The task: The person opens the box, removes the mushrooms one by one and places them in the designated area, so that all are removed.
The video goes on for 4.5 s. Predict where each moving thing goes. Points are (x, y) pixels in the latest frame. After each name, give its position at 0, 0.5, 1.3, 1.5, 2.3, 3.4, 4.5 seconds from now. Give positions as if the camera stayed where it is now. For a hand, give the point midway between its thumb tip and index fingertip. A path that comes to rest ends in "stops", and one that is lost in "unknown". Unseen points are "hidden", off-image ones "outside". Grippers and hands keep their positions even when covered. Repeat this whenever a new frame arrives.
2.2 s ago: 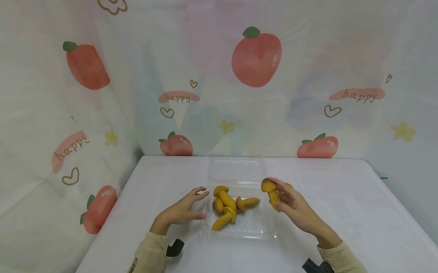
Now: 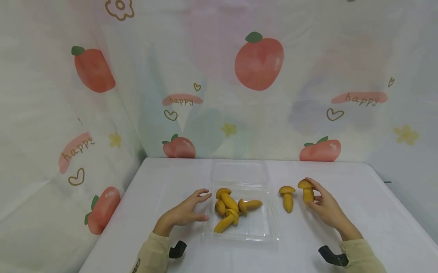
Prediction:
right hand: (313, 190) (312, 194) (311, 197) (311, 197) (310, 197) (314, 190) (295, 191)

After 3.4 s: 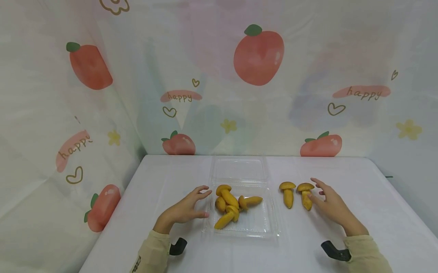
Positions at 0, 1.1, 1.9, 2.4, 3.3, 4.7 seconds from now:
yellow toy mushroom: (227, 218) (227, 218) (227, 218) (227, 218) (227, 218) (229, 208)
right hand: (315, 186) (295, 188) (279, 193) (268, 198) (244, 210) (242, 206)

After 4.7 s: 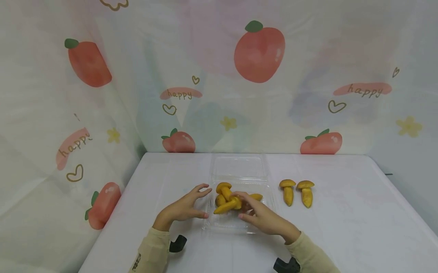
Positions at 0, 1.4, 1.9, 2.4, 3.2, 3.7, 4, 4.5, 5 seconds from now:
yellow toy mushroom: (229, 206) (246, 198) (256, 194) (268, 198) (288, 186) (300, 183) (305, 180) (313, 181) (318, 183)
right hand: (242, 204) (258, 193) (266, 183) (273, 190) (294, 178) (306, 177) (312, 176) (321, 176) (325, 177)

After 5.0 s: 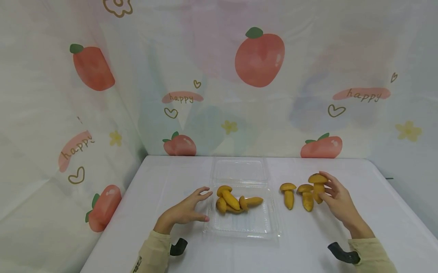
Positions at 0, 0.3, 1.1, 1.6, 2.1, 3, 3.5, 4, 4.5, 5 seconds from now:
yellow toy mushroom: (318, 186) (322, 188) (327, 193) (326, 196) stops
right hand: (326, 180) (329, 182) (334, 188) (333, 191) (333, 192) (333, 192) (335, 191) (339, 186) (331, 181) (312, 182)

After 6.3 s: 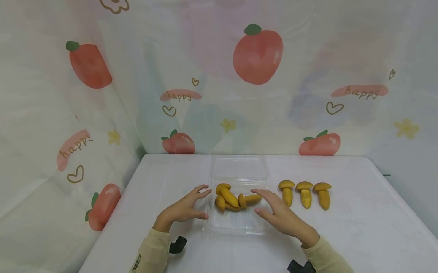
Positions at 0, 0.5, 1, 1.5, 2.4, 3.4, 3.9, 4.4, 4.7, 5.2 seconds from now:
yellow toy mushroom: (249, 199) (249, 199) (246, 202) (247, 206) (255, 194) (284, 191) (305, 186) (320, 185) (325, 187) (331, 188)
right hand: (260, 199) (250, 204) (250, 206) (252, 203) (258, 189) (288, 186) (309, 182) (326, 180) (330, 181) (335, 181)

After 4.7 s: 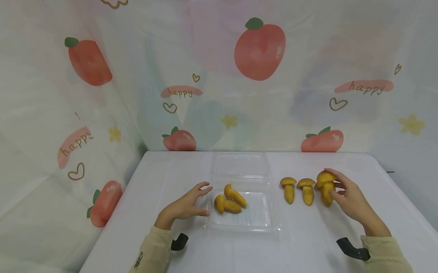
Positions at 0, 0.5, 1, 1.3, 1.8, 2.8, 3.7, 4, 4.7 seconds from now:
yellow toy mushroom: (327, 185) (334, 186) (339, 187) (342, 187) (350, 191) (344, 193) stops
right hand: (332, 179) (338, 179) (344, 180) (347, 181) (355, 185) (354, 188) (358, 183) (358, 180) (323, 178)

